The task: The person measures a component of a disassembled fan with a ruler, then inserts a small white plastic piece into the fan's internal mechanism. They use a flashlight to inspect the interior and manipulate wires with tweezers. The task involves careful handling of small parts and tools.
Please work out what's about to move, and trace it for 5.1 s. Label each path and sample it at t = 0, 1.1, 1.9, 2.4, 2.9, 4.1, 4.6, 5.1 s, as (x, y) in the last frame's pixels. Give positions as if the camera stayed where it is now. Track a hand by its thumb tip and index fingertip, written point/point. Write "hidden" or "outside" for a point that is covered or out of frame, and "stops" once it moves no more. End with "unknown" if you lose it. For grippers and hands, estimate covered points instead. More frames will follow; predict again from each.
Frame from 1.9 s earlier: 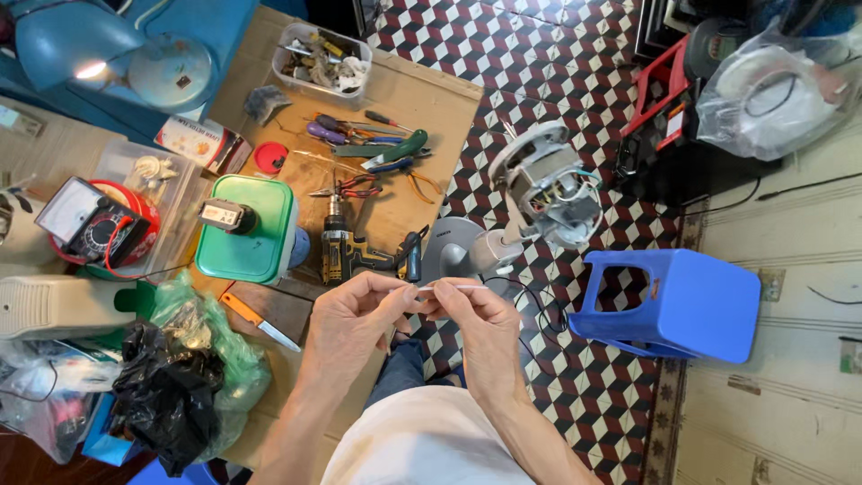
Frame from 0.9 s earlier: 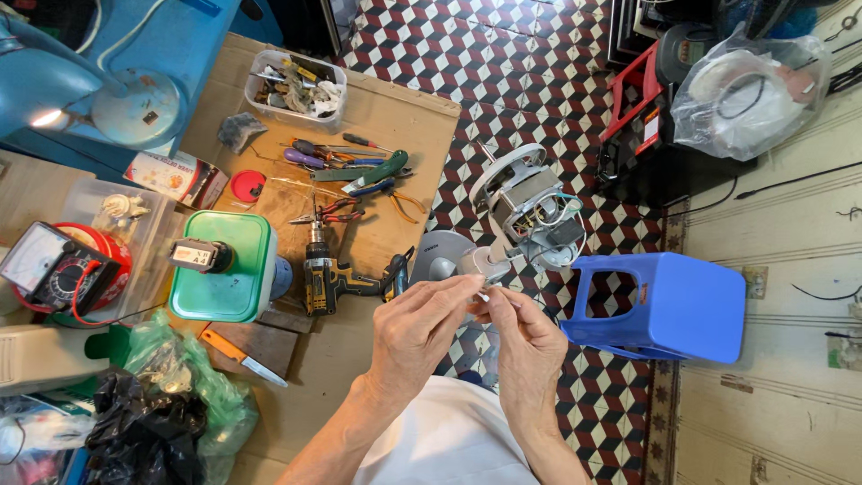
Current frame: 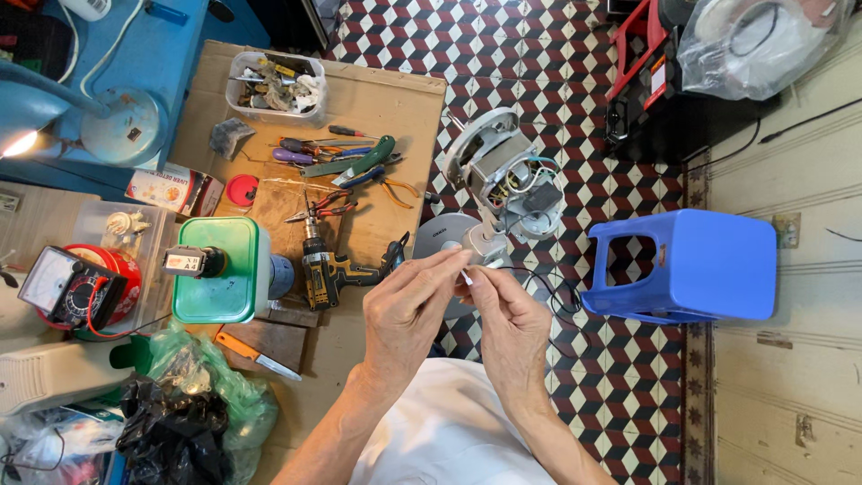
thin white plastic tie: (466, 276) (444, 261) (456, 263) (454, 262) (456, 266) (460, 278) (467, 280) (467, 273)
left hand: (454, 275)/(459, 250) (439, 266)/(442, 246) (460, 272)/(464, 249) (453, 269)/(456, 249) (445, 270)/(458, 255) (450, 283)/(460, 265) (463, 286)/(475, 270) (462, 280)/(476, 264)
right hand: (475, 279)/(462, 267) (519, 266)/(481, 263) (491, 266)/(481, 260) (488, 265)/(475, 261) (479, 274)/(479, 271) (501, 283)/(474, 275) (501, 281)/(483, 275) (507, 280)/(488, 269)

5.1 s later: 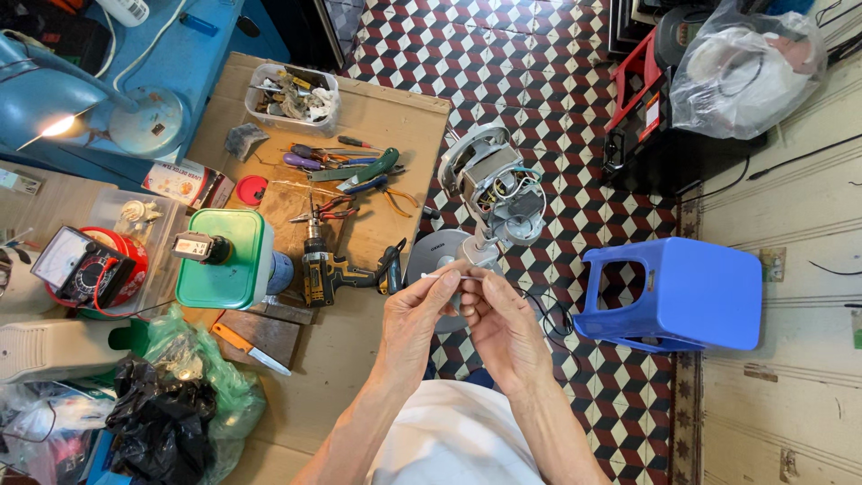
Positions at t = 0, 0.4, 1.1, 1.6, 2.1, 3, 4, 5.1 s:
thin white plastic tie: (455, 276) (455, 273) (457, 277) (456, 279) (459, 273) (455, 267) (460, 271) (515, 226)
left hand: (450, 280)/(464, 269) (443, 275)/(458, 264) (449, 278)/(464, 266) (450, 281)/(465, 272) (453, 279)/(466, 263) (440, 269)/(456, 258) (450, 289)/(447, 263) (445, 193)/(431, 161)
right hand: (492, 284)/(475, 274) (503, 276)/(472, 271) (488, 282)/(478, 275) (495, 277)/(475, 277) (504, 271)/(473, 273) (510, 268)/(478, 263) (489, 287)/(483, 269) (535, 270)/(531, 266)

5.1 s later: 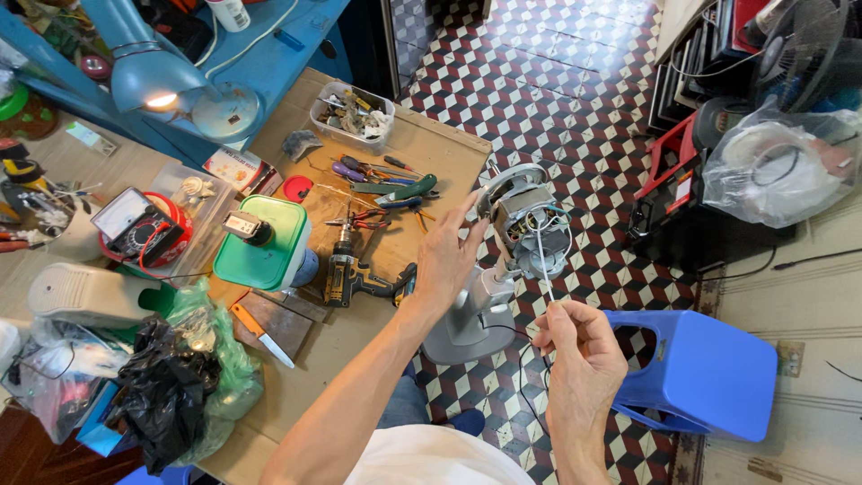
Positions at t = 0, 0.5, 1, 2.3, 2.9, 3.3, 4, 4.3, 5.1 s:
thin white plastic tie: (544, 267) (529, 270) (522, 273) (517, 285) stops
left hand: (482, 226)/(474, 195) (489, 203)/(490, 182) (491, 205)/(495, 185) (510, 286)/(513, 259) (515, 292)/(518, 263) stops
right hand: (557, 310)/(553, 307) (539, 308)/(535, 312) (528, 304)/(526, 312) (516, 302)/(515, 309) (528, 305)/(524, 311) stops

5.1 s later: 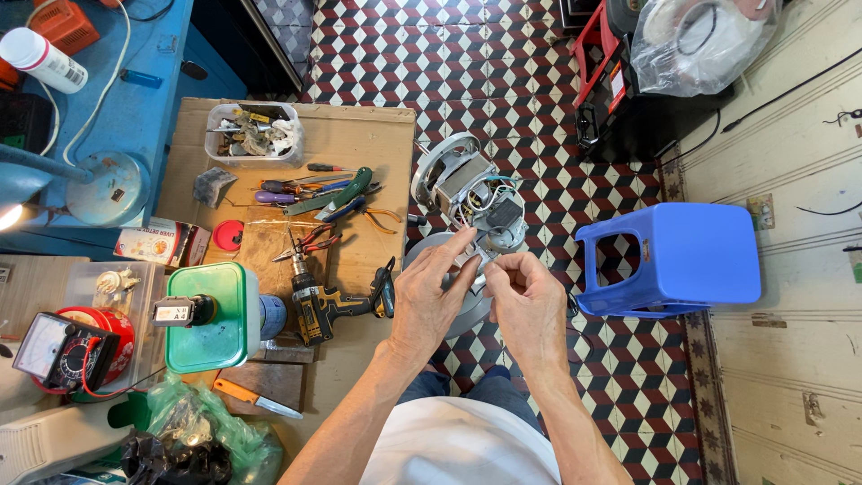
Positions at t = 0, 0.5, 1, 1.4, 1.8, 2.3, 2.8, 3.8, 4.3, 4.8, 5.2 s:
thin white plastic tie: (481, 251) (485, 251) (484, 249) (469, 241) (468, 231) (467, 225) (463, 217) (460, 213) (461, 215) stops
left hand: (477, 263)/(471, 228) (481, 265)/(475, 228) (483, 264)/(476, 227) (474, 263)/(469, 223) (463, 252)/(451, 225) (471, 232)/(467, 217) (474, 224)/(470, 213) (472, 222)/(467, 219) (462, 226)/(453, 211) (463, 224)/(455, 210) (466, 225)/(460, 209)
right hand: (489, 266)/(487, 272) (494, 264)/(490, 270) (495, 265)/(493, 273) (478, 266)/(480, 270) (476, 255)/(481, 262) (470, 247)/(481, 249) (466, 242)/(478, 240) (460, 227)/(469, 226) (470, 251)/(481, 240) (479, 240)/(489, 223) (482, 226)/(490, 222)

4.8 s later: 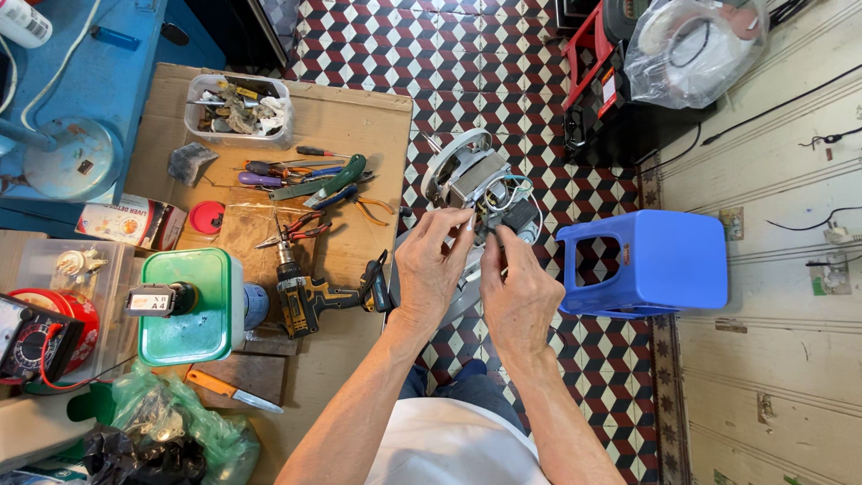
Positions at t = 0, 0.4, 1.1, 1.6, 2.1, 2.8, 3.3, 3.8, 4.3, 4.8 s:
thin white plastic tie: (473, 220) (476, 220) (483, 220) (483, 216) (484, 214) (459, 204) (454, 204) (450, 202) (461, 210) (466, 212)
left hand: (472, 225)/(466, 211) (476, 226)/(471, 210) (481, 225)/(477, 207) (482, 222)/(477, 202) (487, 231)/(480, 219) (475, 220)/(463, 200) (471, 220)/(457, 201) (468, 206)/(453, 198) (478, 219)/(459, 215) (491, 225)/(468, 210)
right hand: (489, 242)/(500, 226) (491, 228)/(500, 225) (490, 236)/(498, 217) (492, 224)/(500, 219) (501, 226)/(510, 223) (505, 228)/(508, 210) (501, 215)/(505, 197) (498, 212)/(503, 200) (491, 215)/(494, 197) (490, 224)/(496, 195)

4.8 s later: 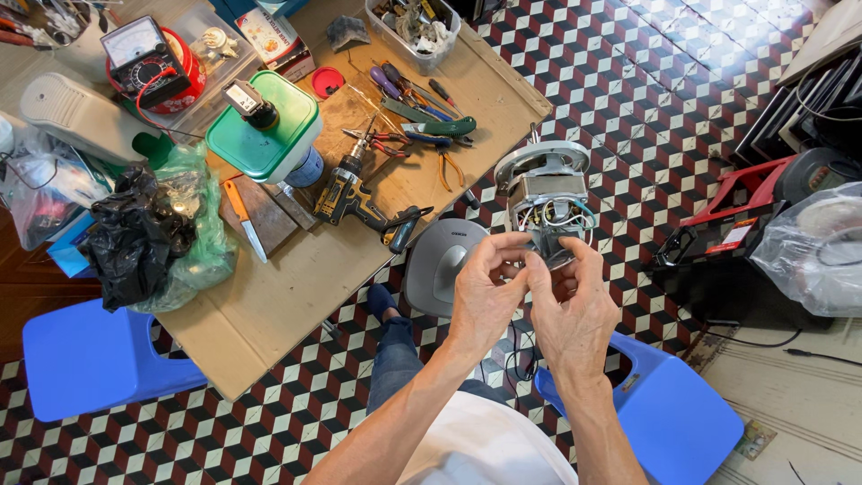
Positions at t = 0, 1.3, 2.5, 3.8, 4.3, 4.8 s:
thin white plastic tie: (525, 238) (524, 214) (524, 207) (530, 204) (535, 199) (538, 202)
left hand: (538, 266)/(529, 239) (534, 225)/(521, 215) (538, 216)/(519, 211) (536, 207)/(526, 209) stops
right hand: (537, 263)/(563, 244) (561, 267)/(568, 240) (560, 259)/(567, 232) (560, 205)/(583, 162) (558, 204)/(572, 171) (554, 202)/(576, 173)

